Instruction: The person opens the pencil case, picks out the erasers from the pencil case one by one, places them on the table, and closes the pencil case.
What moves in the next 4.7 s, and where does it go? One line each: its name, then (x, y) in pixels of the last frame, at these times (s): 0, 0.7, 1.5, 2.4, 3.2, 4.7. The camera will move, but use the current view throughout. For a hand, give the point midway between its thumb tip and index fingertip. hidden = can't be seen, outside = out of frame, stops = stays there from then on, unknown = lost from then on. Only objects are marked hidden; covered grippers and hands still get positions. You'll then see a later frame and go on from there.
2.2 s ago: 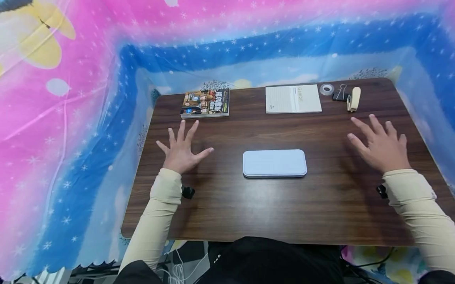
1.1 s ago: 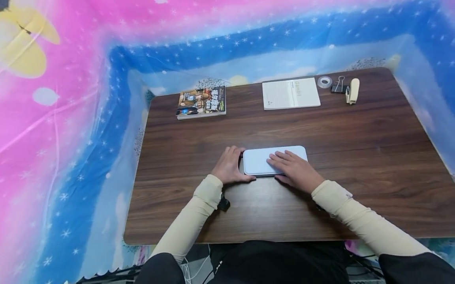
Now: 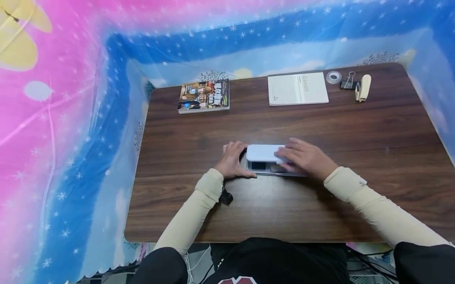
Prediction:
pale blue pencil case: (277, 159) (281, 149) stops
gray eraser: hidden (303, 158) (303, 158) (303, 158) (305, 157) (340, 116)
right hand: (272, 157) (298, 117) (304, 123) (304, 156) (298, 156) (331, 115)

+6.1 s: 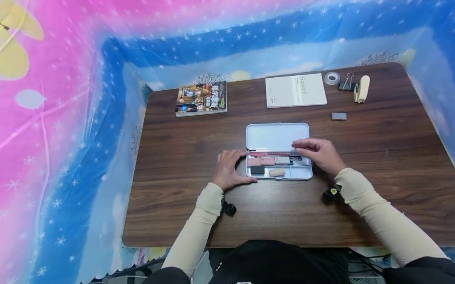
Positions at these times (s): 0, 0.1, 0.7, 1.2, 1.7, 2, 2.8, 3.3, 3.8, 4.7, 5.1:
white printed eraser: (282, 160) (282, 160) (282, 160) (284, 161) (322, 132) (357, 116) stops
pink eraser: (267, 161) (267, 161) (267, 161) (267, 161) (267, 161) (267, 161) (267, 161) (267, 161) (267, 161) (268, 159) (297, 140)
right hand: (288, 147) (283, 152) (278, 159) (280, 159) (317, 132) (350, 116) (354, 116) (351, 115) (276, 153) (266, 157) (293, 140)

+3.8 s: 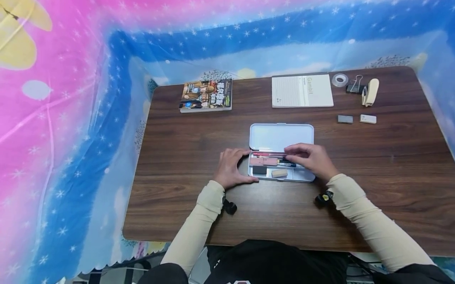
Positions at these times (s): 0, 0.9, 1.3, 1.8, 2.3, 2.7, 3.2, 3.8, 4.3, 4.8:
pink eraser: (270, 161) (272, 159) (302, 142) (346, 130) stops
pink eraser: (257, 162) (257, 162) (257, 162) (257, 162) (257, 162) (257, 162) (257, 162) (257, 160) (257, 160) (268, 152)
right hand: (280, 153) (270, 157) (298, 142) (340, 129) (340, 131) (343, 131) (282, 147) (254, 161) (253, 159) (265, 151)

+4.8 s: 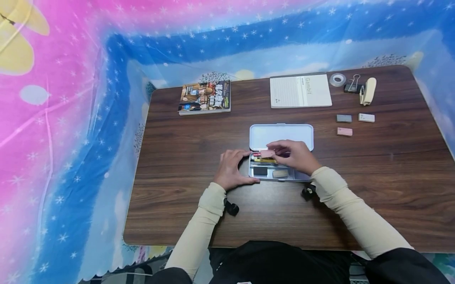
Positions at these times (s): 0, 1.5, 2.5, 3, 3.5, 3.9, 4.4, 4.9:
pink eraser: (268, 153) (367, 132) stops
beige eraser: (280, 174) (280, 174) (280, 174) (281, 172) (292, 162) (343, 142) (364, 144) (365, 144)
right hand: (265, 151) (360, 130) (283, 169) (279, 170) (292, 160) (340, 142) (360, 143) (360, 142)

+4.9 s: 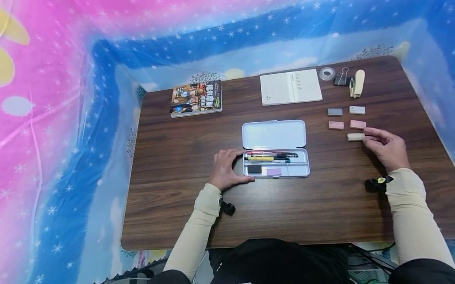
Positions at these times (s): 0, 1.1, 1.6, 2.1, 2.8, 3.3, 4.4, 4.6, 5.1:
black eraser: (255, 169) (255, 169) (254, 169) (254, 169) (328, 141) (356, 146) stops
right hand: (352, 135) (257, 165) (250, 169) (250, 168) (322, 141) (350, 145) (321, 149) (285, 159) (251, 170)

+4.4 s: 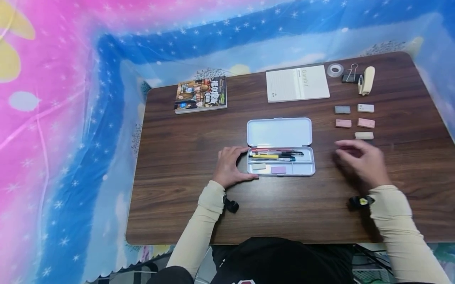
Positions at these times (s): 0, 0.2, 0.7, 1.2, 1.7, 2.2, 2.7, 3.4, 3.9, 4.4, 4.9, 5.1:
slim white eraser: (259, 166) (259, 166) (257, 167) (258, 167) (261, 166) (294, 152) (357, 154) (366, 157) stops
right hand: (328, 148) (290, 158) (255, 168) (254, 169) (253, 167) (289, 152) (349, 152) (359, 154) (330, 152) (273, 167) (270, 167) (269, 169)

